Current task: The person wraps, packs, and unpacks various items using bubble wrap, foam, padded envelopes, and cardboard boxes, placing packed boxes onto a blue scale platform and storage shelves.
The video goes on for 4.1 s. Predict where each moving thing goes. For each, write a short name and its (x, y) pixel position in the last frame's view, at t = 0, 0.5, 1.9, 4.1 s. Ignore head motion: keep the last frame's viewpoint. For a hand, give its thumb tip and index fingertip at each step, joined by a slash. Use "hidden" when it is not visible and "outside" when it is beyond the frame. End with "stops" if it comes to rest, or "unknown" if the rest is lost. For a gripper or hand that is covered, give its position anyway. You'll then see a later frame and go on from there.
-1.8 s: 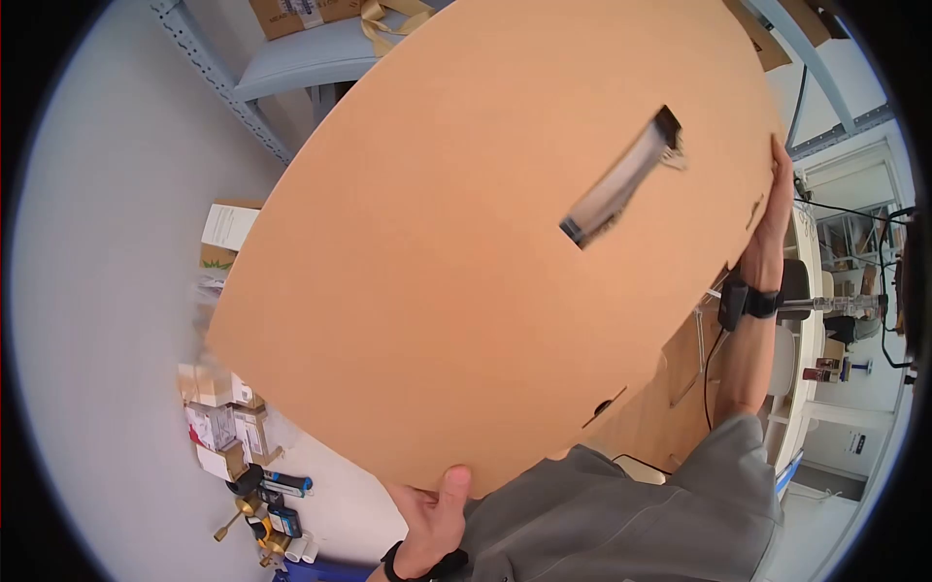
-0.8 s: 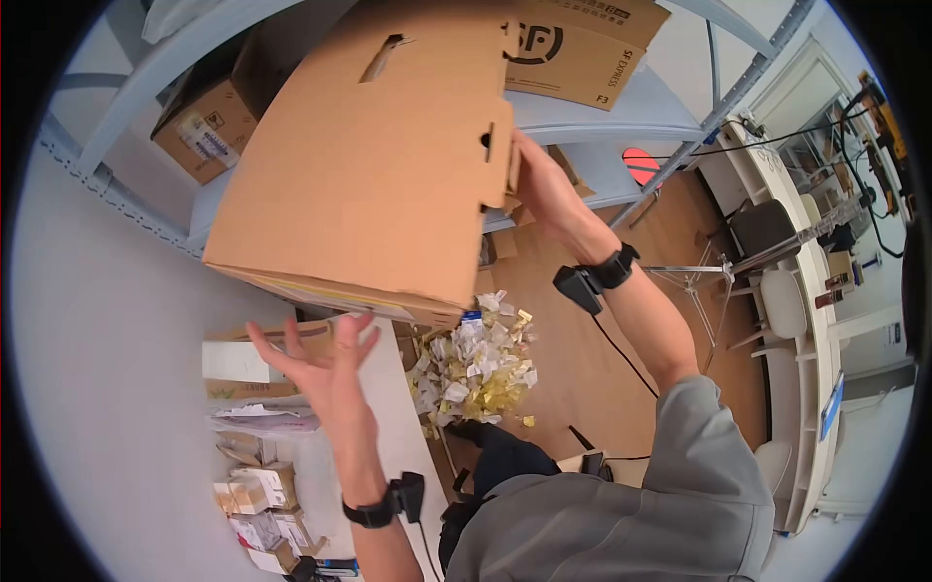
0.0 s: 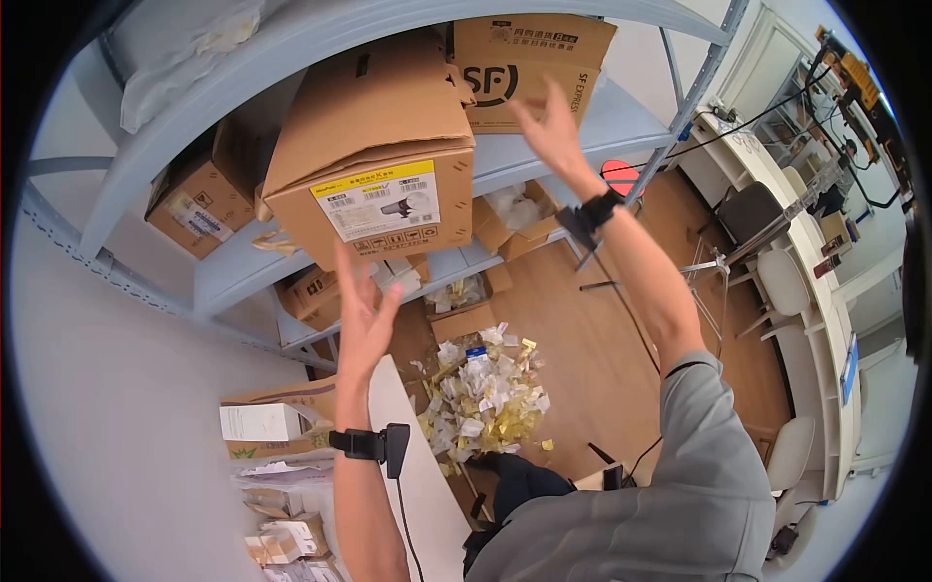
SF Express cardboard box: (527, 73) (526, 79) (542, 80) (572, 110)
left hand: (393, 284)/(333, 246) (401, 385)/(366, 352) (395, 502)/(370, 484) (408, 561)/(397, 549)
right hand: (511, 102)/(538, 77) (569, 52)/(573, 43) (419, 192)/(364, 174) (633, 104)/(634, 109)

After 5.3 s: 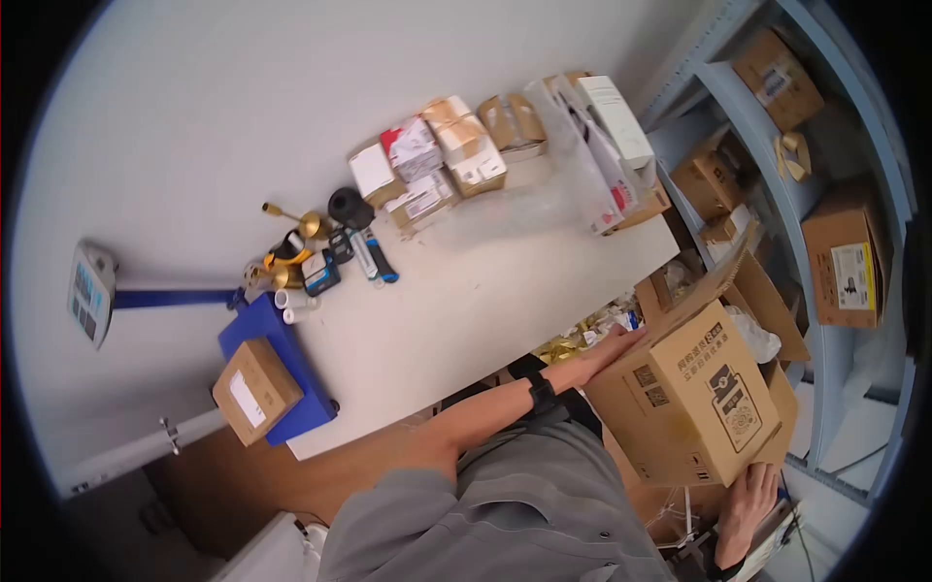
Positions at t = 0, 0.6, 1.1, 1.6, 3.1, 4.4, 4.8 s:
SF Express cardboard box: (699, 378) (388, 344) (371, 389) (363, 384) stops
black foam insert: hidden (357, 316) (362, 385) hidden (352, 373) stops
crumpled translucent plastic wrap: (753, 335) (338, 323) (337, 392) stops
left hand: (645, 328)/(636, 345) (354, 386)/(367, 383) (330, 428)/(339, 416) (398, 505)/(402, 506) (409, 470)/(414, 474) (399, 449)/(408, 447) unknown
right hand: (737, 486)/(748, 468) (461, 421)/(446, 408) (447, 443)/(436, 433) (457, 458)/(431, 436) (528, 426)/(540, 418) (513, 396)/(525, 405) unknown

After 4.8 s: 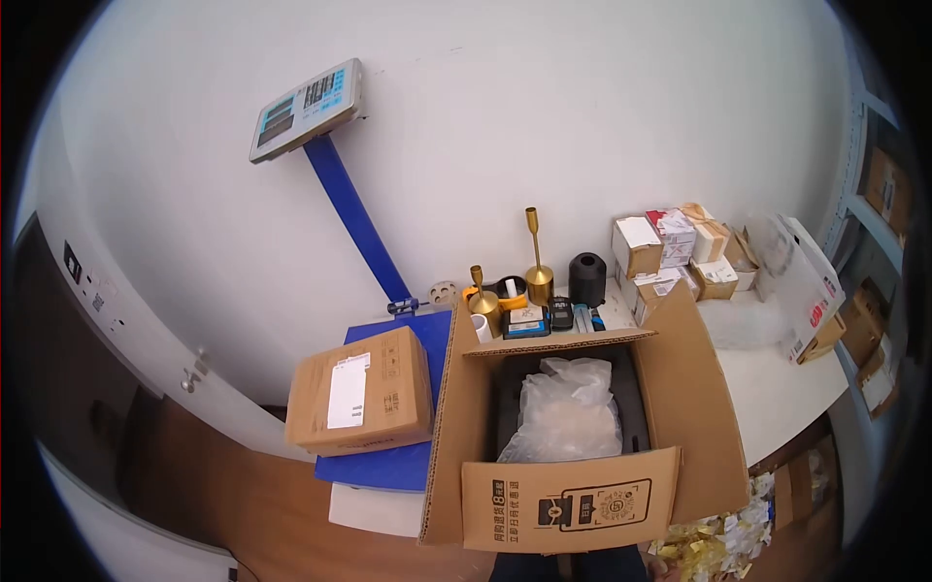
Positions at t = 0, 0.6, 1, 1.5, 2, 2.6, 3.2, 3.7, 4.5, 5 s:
SF Express cardboard box: (568, 436) (568, 436) (568, 436) (562, 444) (568, 479) (574, 451) (570, 409) (592, 426) (631, 457) (623, 433)
black foam insert: (568, 415) (568, 415) (568, 415) (568, 415) (568, 415) (568, 415) (568, 435) hidden hidden hidden
crumpled translucent plastic wrap: (565, 413) (565, 413) (565, 413) (565, 413) (565, 413) (556, 430) (576, 375) hidden hidden hidden

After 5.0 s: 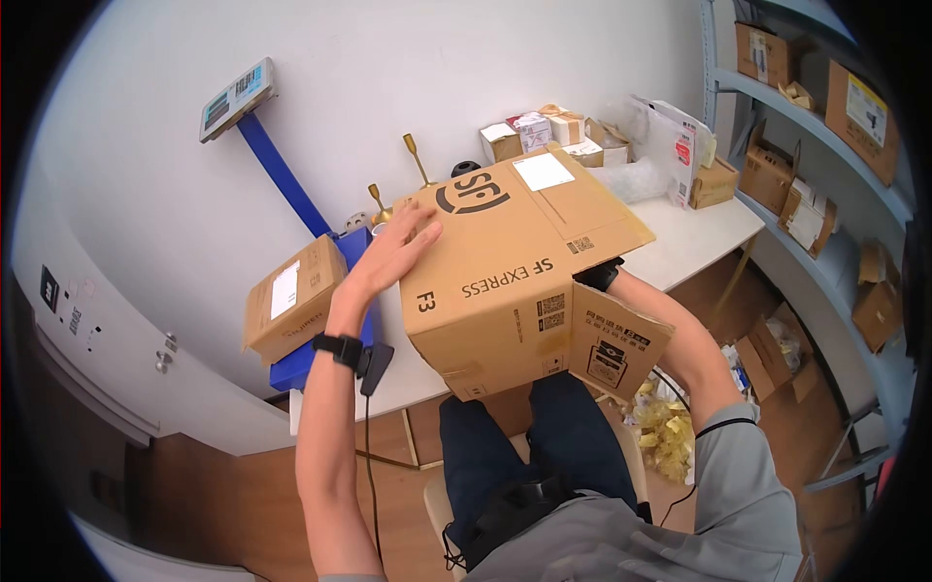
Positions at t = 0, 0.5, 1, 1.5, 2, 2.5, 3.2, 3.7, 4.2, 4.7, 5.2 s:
SF Express cardboard box: (510, 269) (507, 275) (502, 275) (522, 274) (528, 269) (538, 263) (515, 270) (516, 265) (501, 262) (474, 259) (458, 268)
black foam insert: hidden hidden hidden hidden hidden hidden hidden hidden (646, 216) (620, 219) (617, 219)
left hand: (432, 216)/(432, 210) (446, 199)/(426, 184) (440, 201)/(424, 187) (443, 212)/(433, 191) (439, 205)/(425, 194) (439, 206)/(423, 192) (548, 310)/(530, 237) (543, 307)/(533, 236) (534, 296)/(515, 230) (514, 319)/(487, 252) (496, 295)/(464, 243)

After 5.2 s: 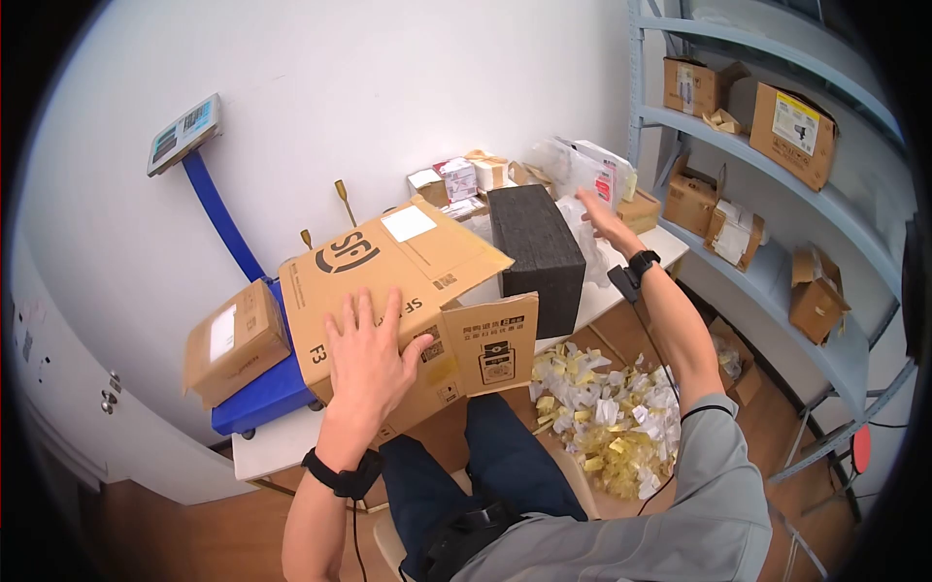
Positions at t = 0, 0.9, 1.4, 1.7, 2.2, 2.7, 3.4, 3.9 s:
SF Express cardboard box: (386, 313) (345, 334) (293, 324) (488, 183) (686, 245) (647, 239) (614, 230) (597, 224)
black foam insert: (536, 255) (536, 255) (536, 255) (536, 255) (536, 255) (535, 258) (499, 269) (472, 297)
crumpled translucent plastic wrap: (585, 240) (585, 240) (585, 240) (585, 240) (585, 240) (585, 240) (539, 234) (493, 236)
left hand: (421, 337)/(389, 290) (392, 439)/(339, 397) (422, 450)/(347, 429) (533, 317)/(467, 250) (678, 324)/(662, 261) (559, 287)/(555, 241) (538, 292)/(519, 260) (480, 334)/(457, 299)
right hand: (571, 195)/(575, 204) (498, 388)/(501, 374) (511, 406)/(523, 408) (751, 294)/(778, 291) (755, 306)/(764, 298) (710, 298)/(717, 290) (680, 296)/(687, 284) (698, 318)/(724, 298)

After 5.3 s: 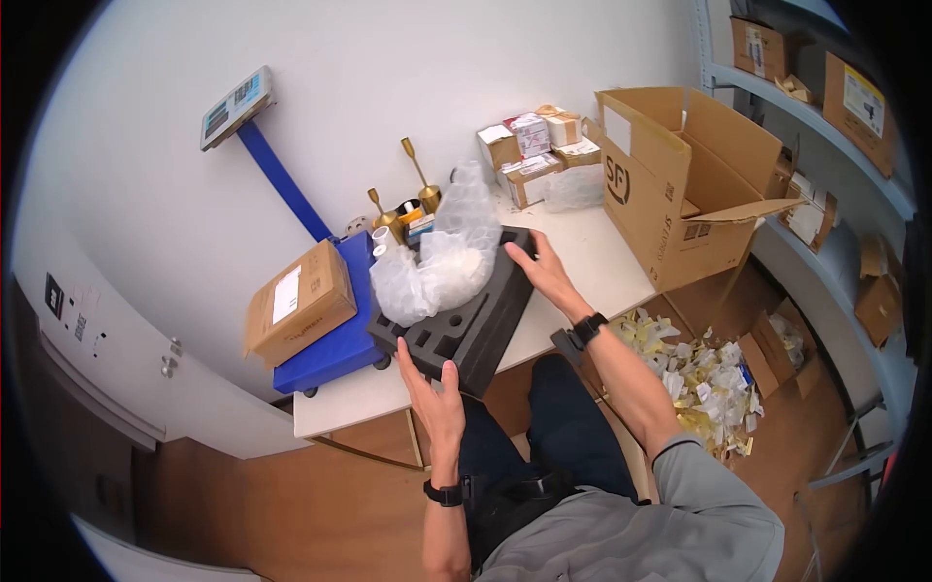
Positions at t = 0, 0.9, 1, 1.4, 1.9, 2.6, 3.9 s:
black foam insert: (459, 308) (459, 290) stops
crumpled translucent plastic wrap: (440, 259) (461, 235) stops
left hand: (448, 361)/(400, 340) (424, 341)/(397, 328) (424, 341)/(398, 328) (427, 356)/(401, 341) (440, 553)/(432, 544) outside outside
right hand: (508, 246)/(527, 231) (548, 291)/(560, 280) (554, 287)/(563, 277) (558, 287)/(562, 281) (553, 292)/(557, 288) (702, 317)/(688, 250) (726, 359)/(714, 272)

